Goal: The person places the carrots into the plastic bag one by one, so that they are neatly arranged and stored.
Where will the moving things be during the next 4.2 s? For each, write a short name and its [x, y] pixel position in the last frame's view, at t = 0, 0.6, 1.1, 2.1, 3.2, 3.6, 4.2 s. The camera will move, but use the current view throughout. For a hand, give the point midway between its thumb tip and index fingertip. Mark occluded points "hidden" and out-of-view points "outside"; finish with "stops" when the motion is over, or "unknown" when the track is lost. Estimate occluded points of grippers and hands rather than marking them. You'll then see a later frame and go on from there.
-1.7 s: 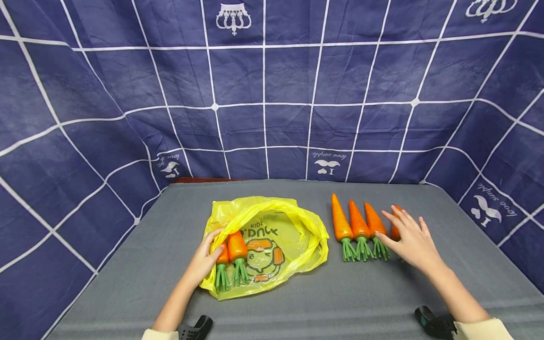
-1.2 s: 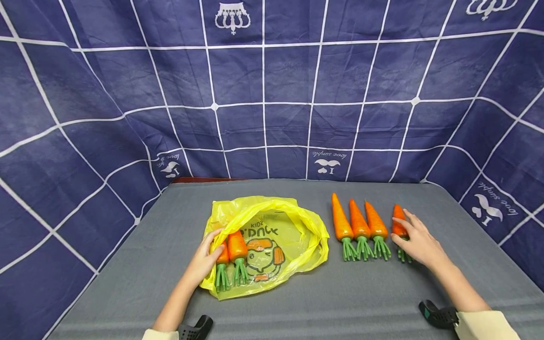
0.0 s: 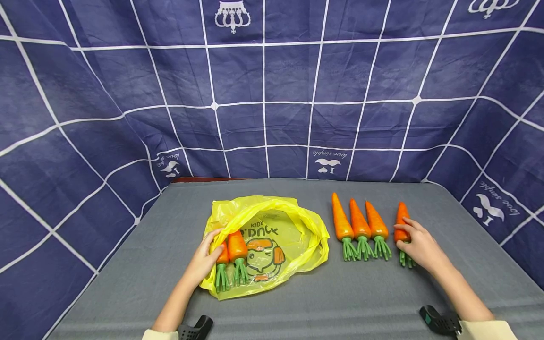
orange carrot with green top: [403, 230] [396, 227] [381, 227] [349, 241] [306, 260] [290, 262] [272, 252]
right hand: [398, 238] [391, 235] [376, 236] [343, 252] [302, 274] [286, 275] [266, 261]

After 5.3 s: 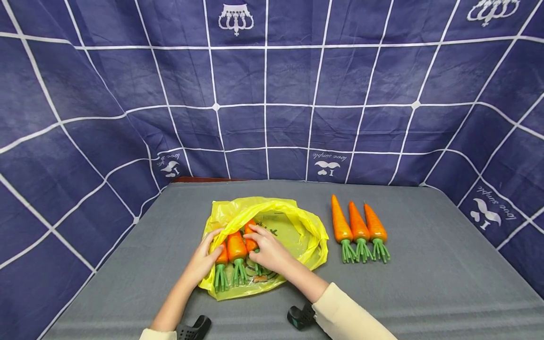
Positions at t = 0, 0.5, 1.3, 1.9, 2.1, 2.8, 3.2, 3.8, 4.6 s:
right hand: [242, 247] [241, 248] [243, 242] [252, 238] [259, 236] [291, 233] [311, 233] [346, 229] [370, 230]

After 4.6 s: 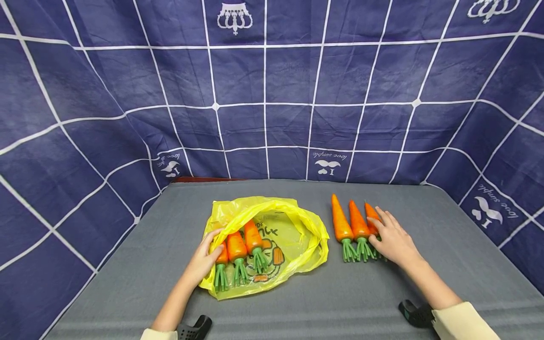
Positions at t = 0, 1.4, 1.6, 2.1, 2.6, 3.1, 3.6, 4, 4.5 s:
orange carrot with green top: [374, 223] [382, 227] [381, 226] [378, 224] [368, 223] [359, 225] [344, 236] [331, 246] [308, 253]

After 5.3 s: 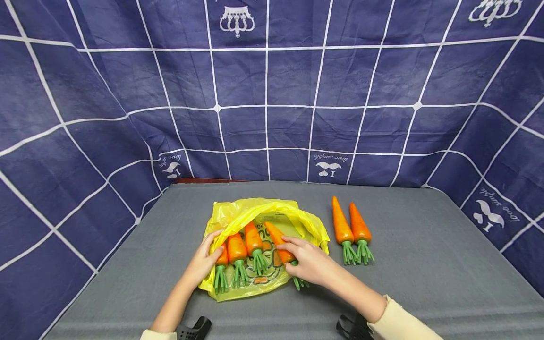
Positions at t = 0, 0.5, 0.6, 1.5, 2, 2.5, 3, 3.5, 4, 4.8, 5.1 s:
orange carrot with green top: [284, 251] [274, 238] [272, 236] stops
right hand: [279, 258] [267, 245] [265, 242] [257, 238] [255, 239] [256, 235] [270, 229] [291, 230] [313, 228] [348, 222] [352, 227]

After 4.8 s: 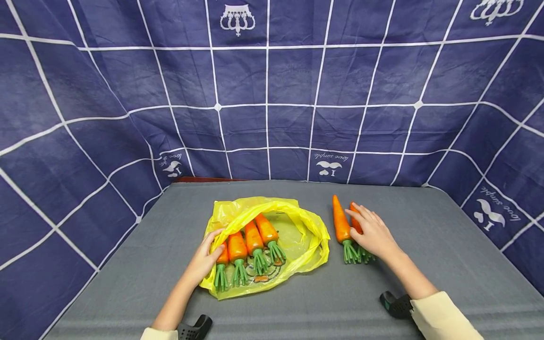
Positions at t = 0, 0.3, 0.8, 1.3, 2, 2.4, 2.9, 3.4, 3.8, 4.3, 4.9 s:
orange carrot with green top: [358, 226] [359, 228] [358, 229] [359, 229] [355, 226] [346, 229] [332, 242] [318, 254] [306, 250] [292, 239] [284, 230]
right hand: [349, 221] [353, 226] [353, 231] [355, 230] [350, 227] [340, 232] [326, 247] [311, 260] [298, 255] [286, 243] [277, 236]

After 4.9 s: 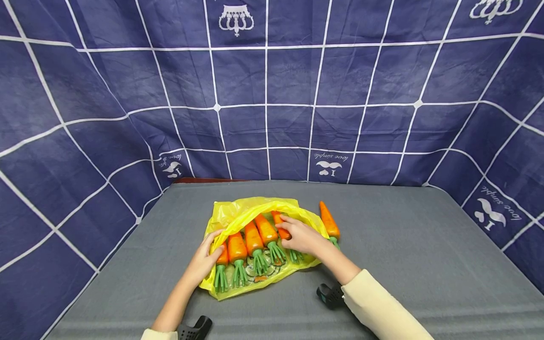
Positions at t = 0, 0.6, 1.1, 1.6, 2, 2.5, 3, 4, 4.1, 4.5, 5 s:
right hand: [276, 236] [272, 228] [271, 229] [272, 230] [285, 231] [318, 226] [331, 227] [328, 236] [329, 236] [329, 237] [336, 228]

